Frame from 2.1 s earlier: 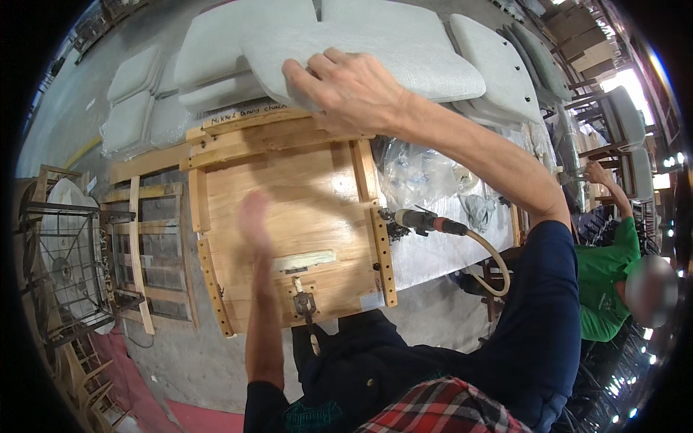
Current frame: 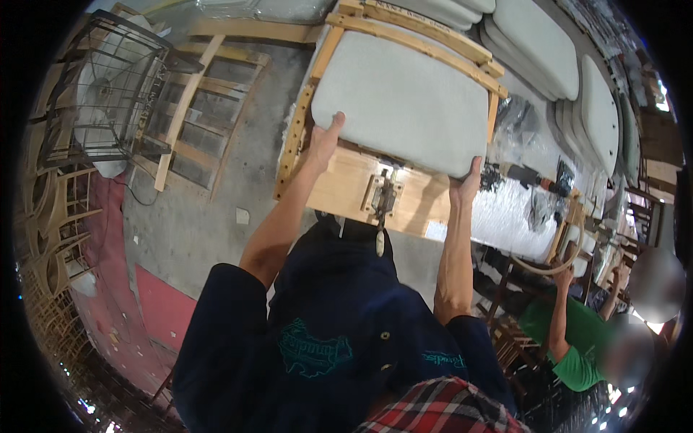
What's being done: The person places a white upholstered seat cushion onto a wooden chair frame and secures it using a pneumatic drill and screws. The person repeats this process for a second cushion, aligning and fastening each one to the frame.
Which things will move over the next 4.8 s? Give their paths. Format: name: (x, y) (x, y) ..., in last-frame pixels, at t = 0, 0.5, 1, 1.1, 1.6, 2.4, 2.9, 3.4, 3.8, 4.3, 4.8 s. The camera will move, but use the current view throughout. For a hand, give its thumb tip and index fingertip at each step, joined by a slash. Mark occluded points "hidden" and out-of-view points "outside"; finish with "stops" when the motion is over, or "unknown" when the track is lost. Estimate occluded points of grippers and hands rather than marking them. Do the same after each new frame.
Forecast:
metal toggle clamp with lever: (383, 202) (383, 202) (383, 202) (383, 202) (383, 202) (384, 196) (382, 199) (380, 201) (387, 198) (382, 194) (390, 185)
left hand: (346, 116)/(338, 115) (370, 139)/(353, 136) (381, 116)/(371, 87) (379, 116)/(372, 88) (407, 130)/(394, 99) (413, 131)/(410, 105) (394, 173)/(422, 133) (394, 169)/(421, 135) (396, 168)/(424, 135) (416, 159)/(424, 129) (416, 149)/(424, 123)
right hand: (476, 158)/(472, 151) (448, 170)/(450, 168) (445, 132)/(461, 121) (443, 131)/(460, 119) (390, 216)/(408, 201) (352, 223)/(371, 214) (354, 234)/(373, 223) (363, 240)/(372, 228) (383, 209)/(393, 198) (396, 188)/(408, 181) (391, 175)/(413, 166)

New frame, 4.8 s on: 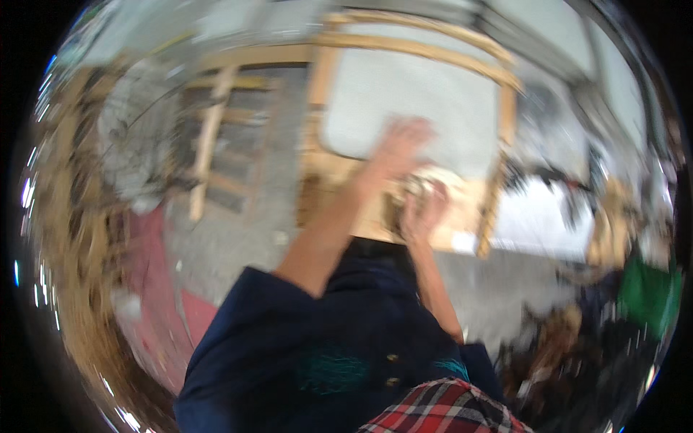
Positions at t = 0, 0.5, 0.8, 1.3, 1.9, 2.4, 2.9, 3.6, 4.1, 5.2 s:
small black metal bracket: hidden hidden (472, 156) (462, 73) (426, 74) (393, 77) (378, 75) (365, 63) (364, 51) (360, 56)
small black metal bracket: hidden hidden hidden hidden hidden hidden (432, 97) (423, 69) (424, 59) (423, 58)
small black metal bracket: hidden hidden hidden hidden hidden hidden (425, 112) (426, 111) (426, 111) (444, 108)
left hand: (430, 163)/(434, 134) (428, 165)/(428, 131) (428, 163)/(423, 122) (451, 118)/(453, 86) (451, 100)/(450, 84) (395, 84)/(390, 81) (379, 78)/(372, 71) (367, 68)/(358, 62) (363, 54)/(345, 34) (359, 54)/(348, 37)
right hand: (407, 195)/(430, 182) (478, 215)/(480, 209) (471, 168)/(477, 164) (545, 171)/(546, 163) (517, 145)/(522, 140) (544, 178)/(543, 181) (430, 107)/(433, 107) (427, 76)/(428, 73) (429, 62)/(434, 61) (448, 110)/(447, 105)

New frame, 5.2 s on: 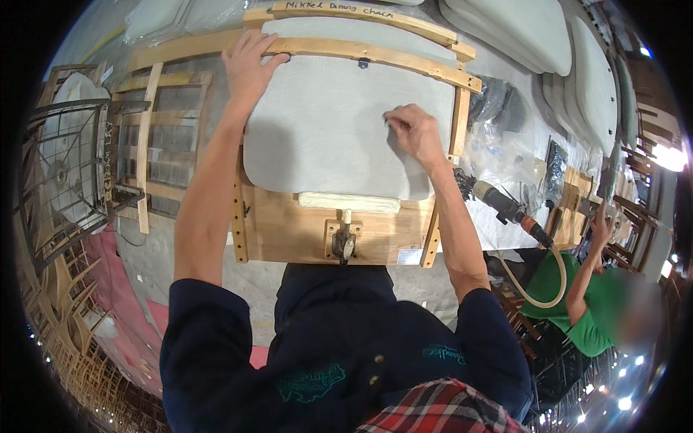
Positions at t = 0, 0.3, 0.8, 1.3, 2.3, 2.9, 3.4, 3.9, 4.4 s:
pneumatic screwdriver with hose: (501, 202) (501, 202) (501, 202) (501, 202) (501, 202) (501, 202) (501, 202) (505, 205) (534, 257)
small black metal bracket: (388, 119) (434, 81) stops
left hand: (287, 56)/(275, 36) (286, 56)/(275, 36) (283, 56)/(271, 36) (277, 52)/(265, 30) (324, 129)/(316, 112) (330, 129)/(324, 114) (334, 127)/(331, 116) (364, 123)/(358, 117) (360, 115)/(370, 118)
right hand: (393, 120)/(392, 114) (437, 83)/(442, 81) (434, 79)/(441, 78) (459, 205)/(464, 202) (463, 200)/(465, 194) (397, 156)/(397, 149) (456, 196)/(468, 190) (483, 180)/(509, 166) (541, 209)/(545, 200)

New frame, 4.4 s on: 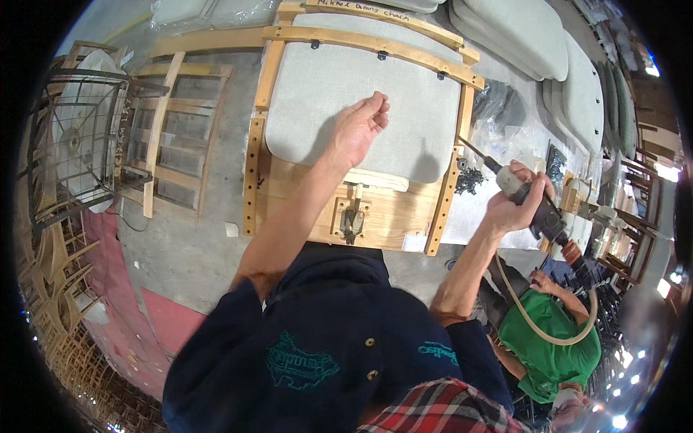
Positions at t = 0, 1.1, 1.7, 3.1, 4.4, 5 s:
pneumatic screwdriver with hose: (536, 208) (500, 183) (457, 58) (424, 29) (395, 16) (391, 17)
small black screw: (383, 96) (402, 99) (372, 50) (378, 57) stops
left hand: (377, 95)/(385, 100) (396, 97)/(391, 96) (383, 61)/(380, 41) (380, 58)/(386, 44) stops
right hand: (539, 182)/(542, 175) (500, 145)/(507, 130) (446, 45)/(458, 41) (419, 31)/(415, 32) (401, 22)/(405, 14) (398, 27)/(392, 33)

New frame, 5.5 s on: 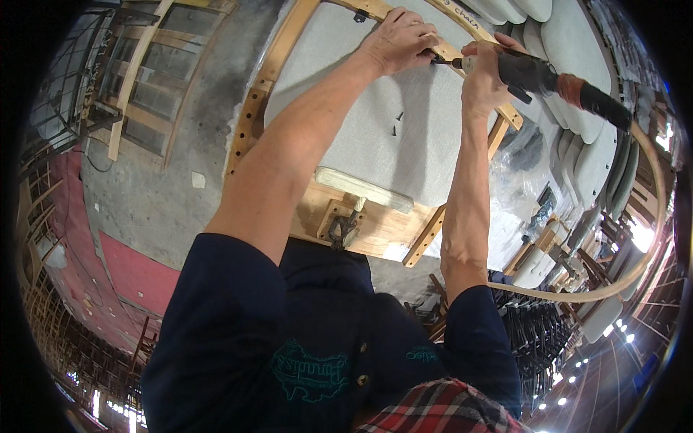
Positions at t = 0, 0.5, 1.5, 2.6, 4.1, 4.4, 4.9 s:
pneumatic screwdriver with hose: (523, 73) (522, 69) (528, 240) (525, 265) (555, 156) stops
small black screw: (400, 116) (400, 116) (399, 113) (462, 140) (494, 101) stops
left hand: (428, 56)/(438, 43) (427, 54)/(442, 41) (401, 116)/(394, 108) (454, 127)/(454, 128) (475, 93)/(485, 79) stops
right hand: (485, 42)/(476, 46) (479, 41)/(472, 43) (521, 205)/(540, 198) (526, 231)/(547, 227) (540, 121)/(556, 122) (543, 128)/(555, 127) (539, 124)/(535, 120)

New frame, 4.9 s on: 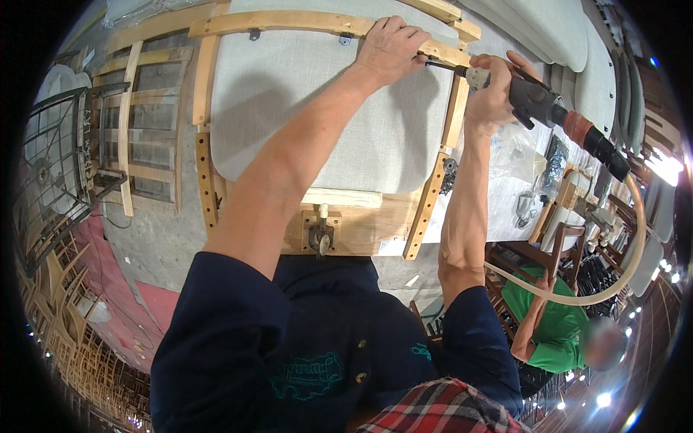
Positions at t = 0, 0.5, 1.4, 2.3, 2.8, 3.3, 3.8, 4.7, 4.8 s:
pneumatic screwdriver with hose: (528, 99) (511, 71) (510, 68) (518, 140) (511, 202) (508, 176) (433, 95) (321, 27) (301, 23)
small black metal bracket: (254, 35) (254, 35) (254, 35) (254, 35) (254, 35) (254, 35) (254, 35) (267, 28) (267, 28)
small black metal bracket: (427, 62) (425, 61) (426, 61) (411, 66) (411, 66) (411, 66) hidden hidden hidden
small black screw: hidden hidden hidden (313, 121) (328, 116) (319, 139) (246, 71) (210, 55) (207, 57)
left hand: (422, 57)/(425, 38) (421, 60)/(425, 39) (419, 60)/(429, 38) (331, 133)/(337, 123) (325, 119)/(336, 114) (320, 136)/(327, 130) (262, 52)/(238, 35) (267, 35)/(241, 21) (265, 35)/(243, 21)
right hand: (492, 60)/(486, 58) (471, 42)/(463, 47) (472, 41)/(478, 37) (489, 100)/(505, 88) (483, 162)/(494, 127) (482, 142)/(485, 108) (381, 52)/(408, 24) (268, 15)/outside (255, 17)/outside

